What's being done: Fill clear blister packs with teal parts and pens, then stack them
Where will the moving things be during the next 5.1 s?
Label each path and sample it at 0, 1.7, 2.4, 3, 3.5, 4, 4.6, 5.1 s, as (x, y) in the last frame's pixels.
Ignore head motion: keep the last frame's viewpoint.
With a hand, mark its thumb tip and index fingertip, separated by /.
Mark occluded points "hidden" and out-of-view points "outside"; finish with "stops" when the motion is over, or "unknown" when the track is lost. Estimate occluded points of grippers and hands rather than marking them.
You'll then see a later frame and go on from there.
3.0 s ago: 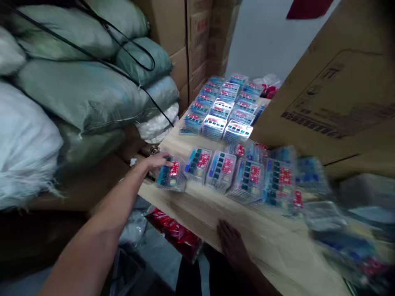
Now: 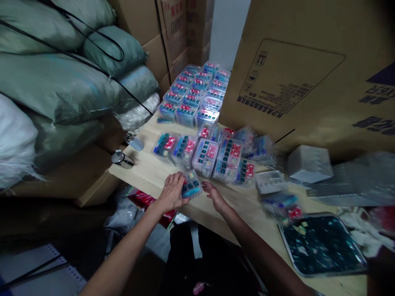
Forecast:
clear blister lid with a row of teal squares: (188, 186) (205, 215) (206, 217) (206, 218) (207, 217) (207, 219) stops
left hand: (187, 200)/(187, 182) (193, 179)/(190, 177) (193, 179)/(189, 174) (190, 175)/(187, 176) (193, 174)/(190, 178) (192, 172)/(187, 172) (181, 178)/(181, 173) (182, 174)/(182, 167)
right hand: (208, 182)/(201, 183) (202, 200)/(197, 203) (204, 201)/(193, 190) (203, 200)/(193, 182) (205, 200)/(194, 183) (204, 201)/(193, 195) (203, 202)/(194, 192) (204, 202)/(194, 190)

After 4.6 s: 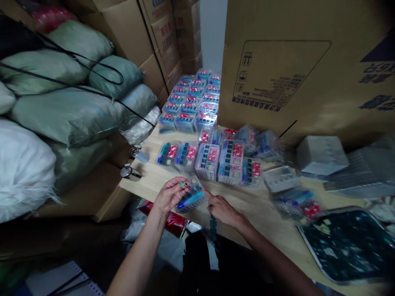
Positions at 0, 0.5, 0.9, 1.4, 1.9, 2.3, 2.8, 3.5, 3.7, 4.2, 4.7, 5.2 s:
clear blister lid with a row of teal squares: (214, 229) (213, 228) (214, 228) (215, 227) (215, 228) (216, 229) (216, 229) (216, 228) (216, 227) (217, 227) (217, 226) (224, 219)
left hand: (182, 186)/(183, 181) (184, 182)/(184, 175) (192, 179)/(195, 175) (190, 178)/(192, 177) (192, 180)/(192, 180) (193, 181)/(190, 176) (193, 178)/(194, 174) (190, 177)/(193, 174) (191, 179)/(196, 178) (193, 178)/(194, 177) (189, 177)/(192, 176) (171, 189)/(174, 185)
right hand: (210, 208)/(200, 198) (210, 208)/(200, 196) (211, 208)/(201, 192) (211, 208)/(202, 191) (211, 208)/(203, 190) (211, 208)/(203, 190) (212, 208)/(203, 188) (212, 208)/(203, 188) (213, 208)/(203, 188) (212, 207)/(203, 188) (212, 207)/(203, 188) (221, 201)/(210, 186)

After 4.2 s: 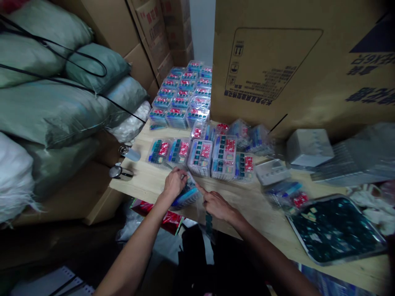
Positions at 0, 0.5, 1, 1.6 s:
clear blister lid with a row of teal squares: (210, 224) (210, 223) (217, 216) (178, 192)
left hand: (185, 176)/(186, 175) (181, 175)/(184, 174) (162, 189)/(165, 184) (166, 198)/(163, 191)
right hand: (205, 204)/(196, 185) (205, 204)/(196, 186) (214, 199)/(203, 183) (191, 181)/(189, 171)

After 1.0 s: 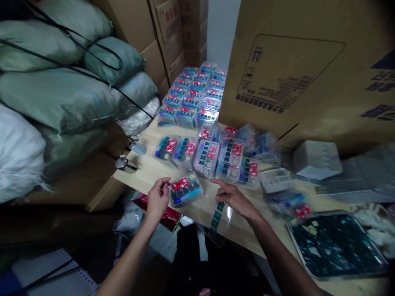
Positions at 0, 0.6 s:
clear blister lid with a row of teal squares: (219, 216) (181, 189)
left hand: (167, 184)/(170, 180) (169, 193)/(167, 186)
right hand: (217, 199)/(207, 183) (195, 180)/(194, 169)

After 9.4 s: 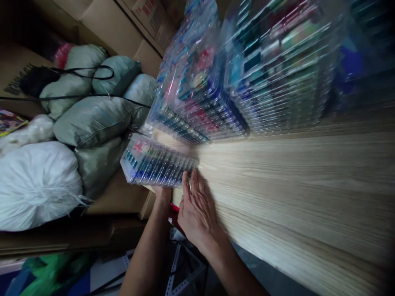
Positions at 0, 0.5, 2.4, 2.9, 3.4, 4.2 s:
clear blister lid with a row of teal squares: (133, 156) (143, 158) hidden (86, 110) (79, 100) (201, 164)
left hand: (156, 171)/(162, 167) (127, 171)/(131, 167) (106, 168)/(105, 155) (134, 158)/(142, 160) (136, 158)/(146, 160) (139, 154)/(147, 153)
right hand: (182, 203)/(185, 173) (192, 191)/(191, 165) unknown

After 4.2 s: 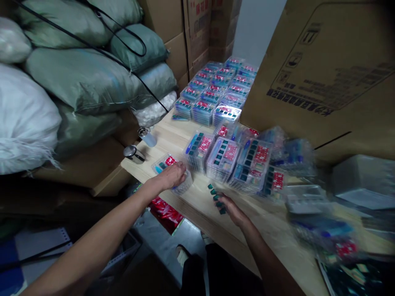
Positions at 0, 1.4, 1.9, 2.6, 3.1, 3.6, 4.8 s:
clear blister lid with a row of teal squares: (217, 199) (205, 203) stops
left hand: (183, 176)/(184, 175) (181, 175)/(181, 171) (181, 179)/(181, 174) (181, 181)/(180, 174) (180, 181)/(180, 174) (180, 170)/(176, 165) (176, 174)/(178, 172)
right hand: (219, 198)/(213, 196) (184, 177)/(184, 178) (188, 175)/(188, 176) (186, 184)/(178, 176) (184, 187)/(177, 177) (196, 185)/(192, 172) (185, 183)/(184, 173)

